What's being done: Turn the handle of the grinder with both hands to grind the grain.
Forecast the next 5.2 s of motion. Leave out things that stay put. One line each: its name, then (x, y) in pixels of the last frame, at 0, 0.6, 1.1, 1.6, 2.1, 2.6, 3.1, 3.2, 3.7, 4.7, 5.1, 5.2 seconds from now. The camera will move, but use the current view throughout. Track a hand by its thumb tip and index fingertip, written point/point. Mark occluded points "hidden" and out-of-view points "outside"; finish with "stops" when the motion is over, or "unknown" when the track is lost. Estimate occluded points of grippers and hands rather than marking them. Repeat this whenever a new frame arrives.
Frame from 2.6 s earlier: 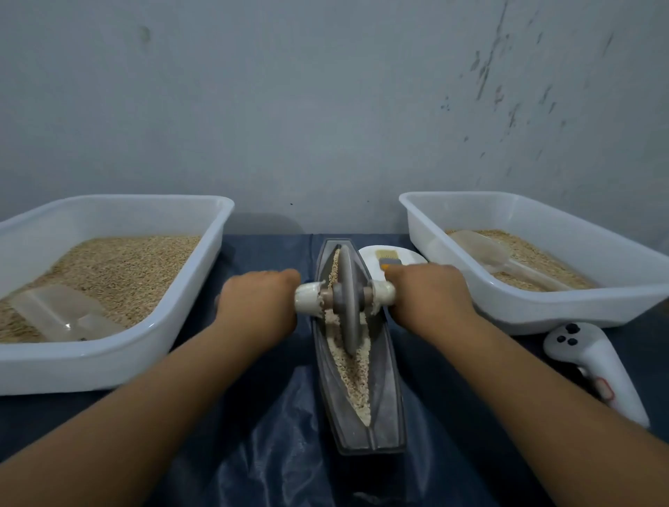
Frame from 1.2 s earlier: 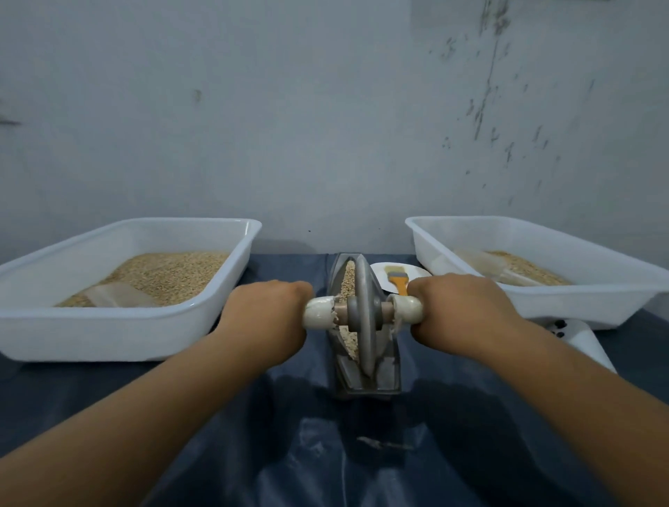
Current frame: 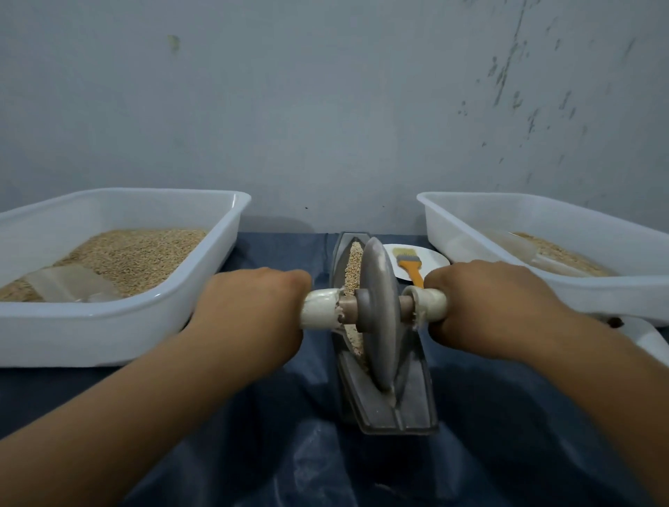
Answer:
metal grinding wheel with two handles: (380, 310) (372, 293) (374, 277) (380, 308) (363, 259) (373, 300) (364, 265) (365, 256) (379, 307) (372, 295) (378, 301) (371, 280)
left hand: (293, 308)/(292, 304) (299, 299)/(302, 290) (306, 275)/(308, 265) (298, 305)/(293, 299) (301, 264)/(305, 256) (294, 305)/(295, 298) (302, 271)/(302, 263) (302, 256)/(303, 251) (290, 310)/(288, 307) (293, 303)/(296, 295) (295, 300)/(297, 291) (303, 283)/(307, 272)
right hand: (441, 319)/(447, 311) (430, 298)/(427, 292) (421, 288)/(417, 281) (432, 317)/(440, 309) (417, 268)/(417, 261) (434, 305)/(436, 299) (413, 272)/(418, 265) (406, 265)/(416, 258) (443, 313)/(451, 306) (431, 300)/(436, 295) (434, 308)/(436, 304) (421, 285)/(420, 279)

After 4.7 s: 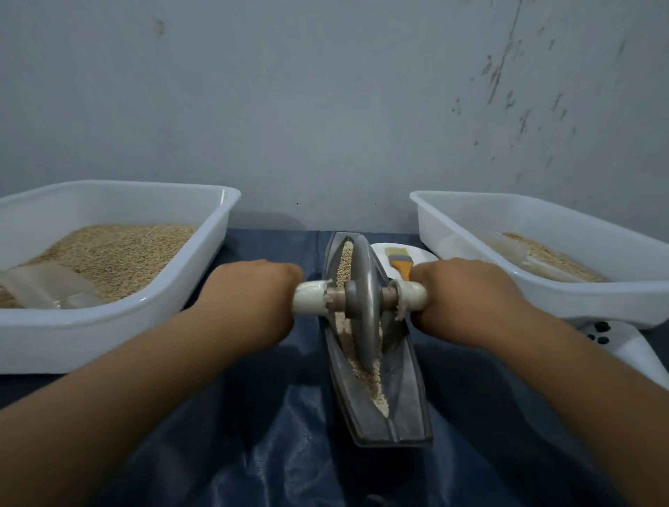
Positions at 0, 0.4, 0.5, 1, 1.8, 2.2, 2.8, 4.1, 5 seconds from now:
metal grinding wheel with two handles: (365, 299) (370, 305) (364, 283) (364, 301) (357, 255) (379, 320) (352, 251) (377, 311) (364, 293)
left hand: (284, 306)/(287, 298) (285, 304)/(288, 295) (294, 284)/(299, 274) (287, 307)/(290, 300) (294, 256)/(301, 249) (279, 327)/(281, 319) (292, 261)/(299, 253) (288, 316)/(292, 308) (295, 302)/(297, 292)
right hand: (424, 304)/(429, 299) (426, 312)/(429, 309) (413, 288)/(412, 282) (424, 304)/(427, 299) (402, 263)/(410, 258) (452, 343)/(453, 326) (405, 255)/(409, 251) (443, 336)/(447, 325) (424, 300)/(431, 294)

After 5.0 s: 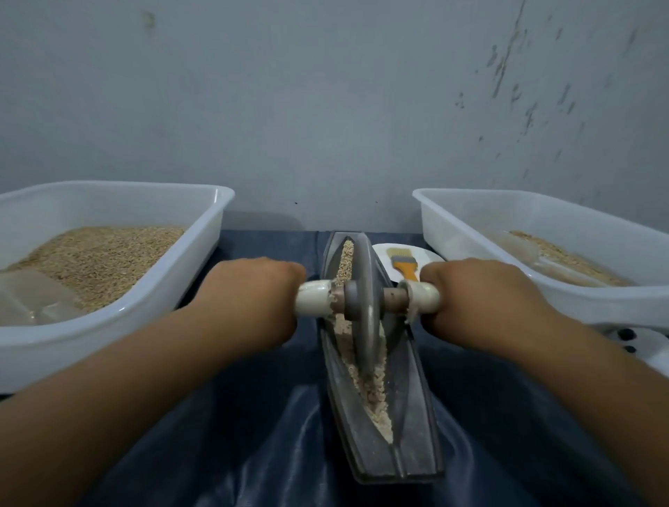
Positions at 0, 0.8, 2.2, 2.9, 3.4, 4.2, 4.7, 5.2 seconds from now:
metal grinding wheel with two handles: (365, 300) (356, 261) (363, 319) (354, 272) (365, 311) (369, 324) (361, 277) (374, 323)
left hand: (291, 310)/(292, 299) (297, 264)/(294, 255) (285, 331)/(281, 319) (298, 281)/(297, 269) (290, 312)/(286, 302) (282, 327)/(276, 321) (300, 283)/(298, 270) (279, 330)/(280, 318)
right hand: (431, 306)/(439, 300) (413, 271)/(421, 261) (439, 322)/(450, 314) (410, 280)/(416, 274) (431, 315)/(441, 309) (441, 328)/(456, 325) (410, 289)/(407, 279) (438, 327)/(451, 322)

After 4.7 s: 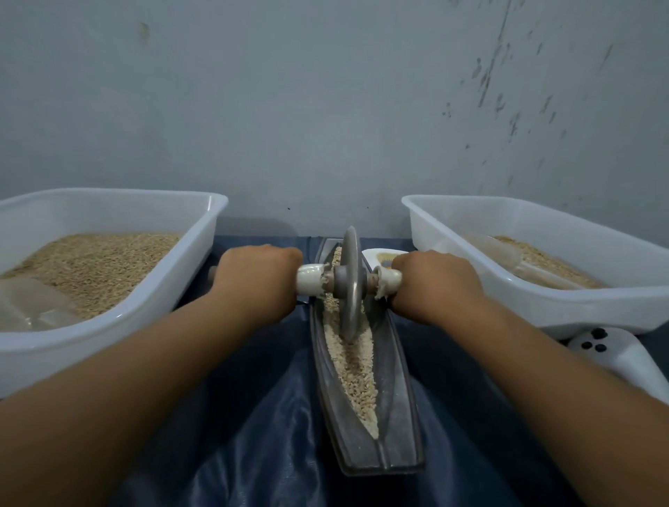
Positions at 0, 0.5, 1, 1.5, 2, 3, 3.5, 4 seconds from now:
metal grinding wheel with two handles: (351, 281) (362, 325) (348, 283) (354, 319) (346, 285) (351, 274) (352, 300) (350, 317)
left hand: (292, 288)/(291, 275) (271, 333)/(272, 322) (289, 292)/(288, 281) (279, 322)/(275, 313) (284, 294)/(283, 287) (290, 276)/(292, 263) (283, 299)/(286, 290) (273, 324)/(272, 316)
right hand: (399, 293)/(395, 283) (423, 329)/(435, 324) (399, 291)/(402, 286) (415, 310)/(418, 304) (404, 288)/(403, 285) (392, 282)/(394, 278) (405, 305)/(402, 298) (404, 312)/(402, 301)

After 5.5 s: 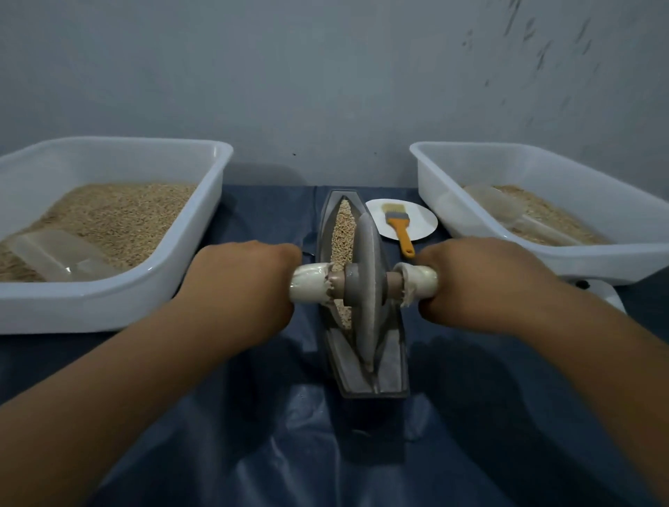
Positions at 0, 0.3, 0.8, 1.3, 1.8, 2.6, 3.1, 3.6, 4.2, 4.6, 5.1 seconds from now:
metal grinding wheel with two handles: (367, 285) (353, 236) (358, 266) (355, 235) (361, 266) (348, 230) (367, 284) (347, 223) (370, 283) (351, 231) (360, 272)
left hand: (279, 288)/(277, 281) (295, 244)/(295, 233) (286, 267)/(288, 259) (300, 238)/(299, 227) (293, 266)/(292, 257) (302, 238)/(303, 225) (296, 279)/(298, 266) (303, 234)/(304, 220) (296, 280)/(307, 265) (311, 242)/(314, 224) (298, 277)/(300, 264)
right hand: (431, 301)/(437, 291) (398, 240)/(397, 234) (408, 277)/(414, 268) (391, 242)/(394, 236) (408, 274)/(410, 266) (398, 240)/(398, 229) (422, 291)/(423, 282) (388, 228)/(386, 219) (420, 303)/(419, 292) (397, 246)/(391, 236) (410, 278)/(410, 271)

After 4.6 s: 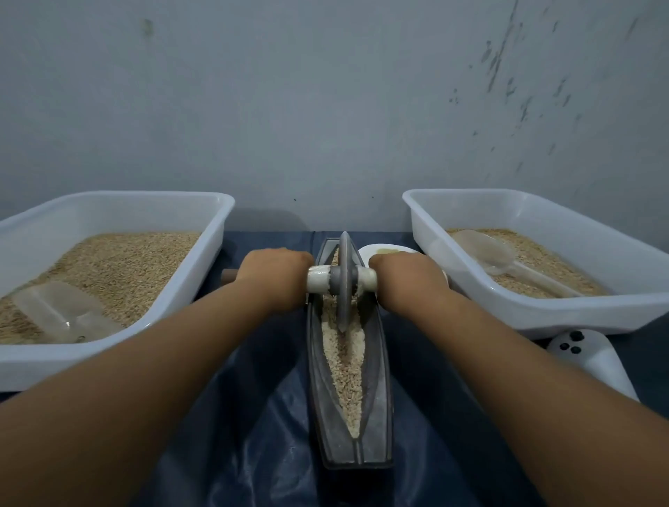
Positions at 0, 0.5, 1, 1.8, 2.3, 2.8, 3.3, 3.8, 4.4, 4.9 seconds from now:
metal grinding wheel with two handles: (344, 280) (350, 325) (343, 303) (357, 338) (343, 284) (349, 338) (340, 286) (348, 336) (345, 312) (348, 303)
left hand: (305, 291)/(307, 274) (289, 330)/(291, 318) (278, 309)/(277, 300) (263, 337)/(258, 328) (278, 294)/(280, 285) (258, 345)/(253, 333) (275, 297)/(277, 287) (256, 348)/(250, 335) (264, 318)/(265, 311) (270, 308)/(271, 298)
right hand: (389, 295)/(383, 285) (400, 330)/(399, 325) (398, 302)/(390, 293) (421, 351)/(430, 342) (399, 295)/(387, 277) (419, 344)/(425, 335) (399, 293)/(390, 278) (419, 336)/(426, 329) (409, 318)/(414, 312) (406, 313)/(409, 308)

